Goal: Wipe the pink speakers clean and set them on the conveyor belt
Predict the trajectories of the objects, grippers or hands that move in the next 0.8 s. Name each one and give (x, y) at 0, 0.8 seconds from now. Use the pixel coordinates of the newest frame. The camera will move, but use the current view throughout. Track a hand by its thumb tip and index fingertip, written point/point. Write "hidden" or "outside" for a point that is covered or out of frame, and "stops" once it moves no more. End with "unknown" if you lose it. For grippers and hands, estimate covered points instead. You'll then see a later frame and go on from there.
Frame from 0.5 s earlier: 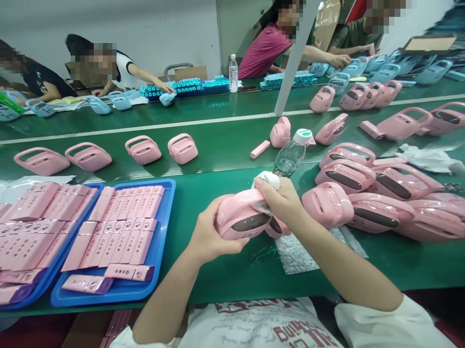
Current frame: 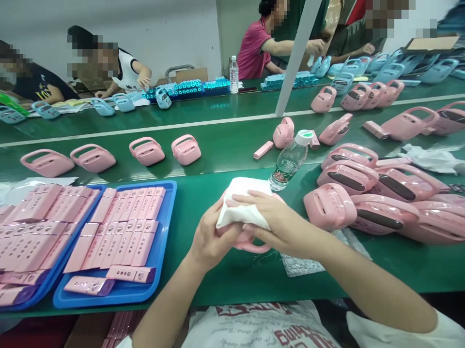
white wiping cloth: (243, 203) (254, 183)
pink speaker with handle: (236, 222) (225, 187)
left hand: (238, 228)/(247, 221) (213, 184)/(224, 176)
right hand: (244, 216)/(232, 213) (243, 195)/(233, 181)

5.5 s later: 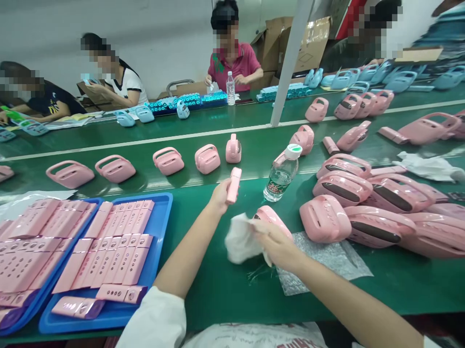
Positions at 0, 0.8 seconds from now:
white wiping cloth: (243, 239) (360, 145)
left hand: (233, 178)/(240, 181) (251, 156)/(249, 149)
right hand: (247, 226)/(236, 238) (335, 148)/(338, 136)

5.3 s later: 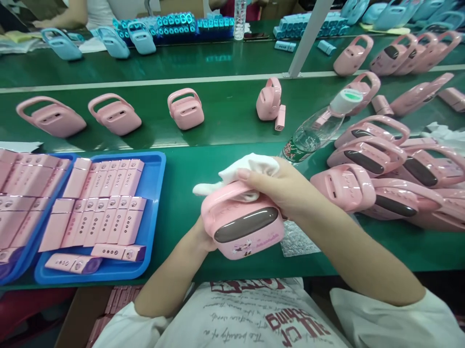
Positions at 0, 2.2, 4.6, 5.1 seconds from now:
white wiping cloth: (243, 172) (232, 171) hidden hidden
pink speaker with handle: (243, 222) (217, 177) (206, 100) (206, 100)
pink speaker with handle: (186, 109) (186, 109) (252, 156) (248, 154)
left hand: (246, 177)/(261, 177) (211, 179)/(240, 178) (255, 156)/(255, 145) (143, 220)/(136, 214)
right hand: (234, 170)/(230, 183) (229, 207)/(222, 182) unknown

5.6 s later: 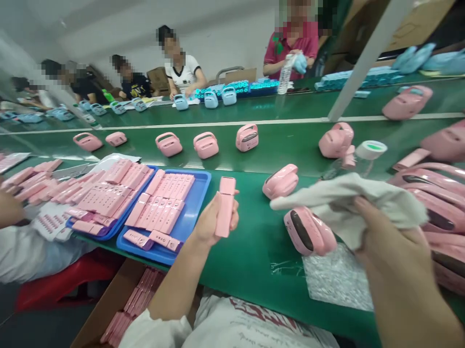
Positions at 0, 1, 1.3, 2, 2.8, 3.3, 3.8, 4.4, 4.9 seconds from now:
white wiping cloth: (349, 205) (307, 184) (264, 230) (298, 227) (277, 240) (327, 267) (364, 142) outside outside
pink speaker with handle: (206, 145) (206, 145) (206, 145) (206, 145) (206, 145) (224, 143) (248, 210) (240, 206) (239, 204)
pink stick-shaped microphone: (225, 206) (265, 205) (253, 189) (256, 190) (285, 129) (287, 149) stops
clear plastic bottle with green label: (352, 164) (352, 164) (352, 164) (352, 164) (352, 164) (352, 164) (347, 178) (380, 150) (384, 144)
left hand: (221, 190)/(235, 193) (261, 188)/(269, 196) (248, 178)/(263, 187) (245, 178)/(264, 187) (265, 140)/(262, 137) (220, 141)/(218, 140) (246, 199)/(246, 205) (236, 202)/(239, 184) (251, 220)/(225, 194)
right hand: (343, 187)/(336, 185) (294, 183)/(279, 178) (258, 239)/(241, 217) (296, 219)/(281, 214) (284, 235)/(267, 234) (335, 230)/(317, 236) (372, 150)/(356, 139) outside unknown

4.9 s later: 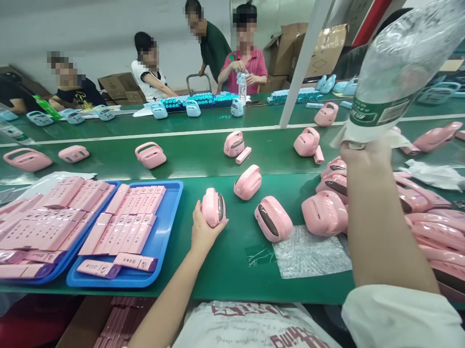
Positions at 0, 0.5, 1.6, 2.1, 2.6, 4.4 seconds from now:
white wiping cloth: (389, 118) (396, 122) (243, 192) (236, 210) (263, 202) (227, 181)
pink speaker with handle: (213, 208) (212, 210) (228, 192) (228, 200) (228, 211) (222, 198)
clear plastic bottle with green label: (311, 146) (314, 142) (290, 170) stops
left hand: (226, 221)/(200, 201) (219, 222)/(196, 205) (242, 214)/(221, 190) unknown

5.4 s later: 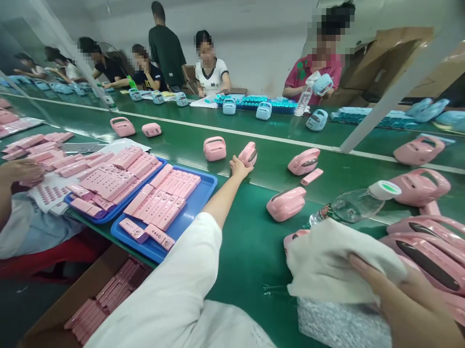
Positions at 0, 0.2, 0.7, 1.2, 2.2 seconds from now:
white wiping cloth: (338, 263) (301, 259) (249, 254) (246, 284) (285, 238)
left hand: (254, 168)/(237, 154) (272, 178)/(267, 182) (250, 242)/(248, 236) (212, 266)/(220, 289) (207, 221)/(208, 216)
right hand: (346, 265)/(345, 250) (310, 232)/(303, 231) (268, 250)/(250, 242) (259, 280)/(240, 270) (285, 240)/(278, 229)

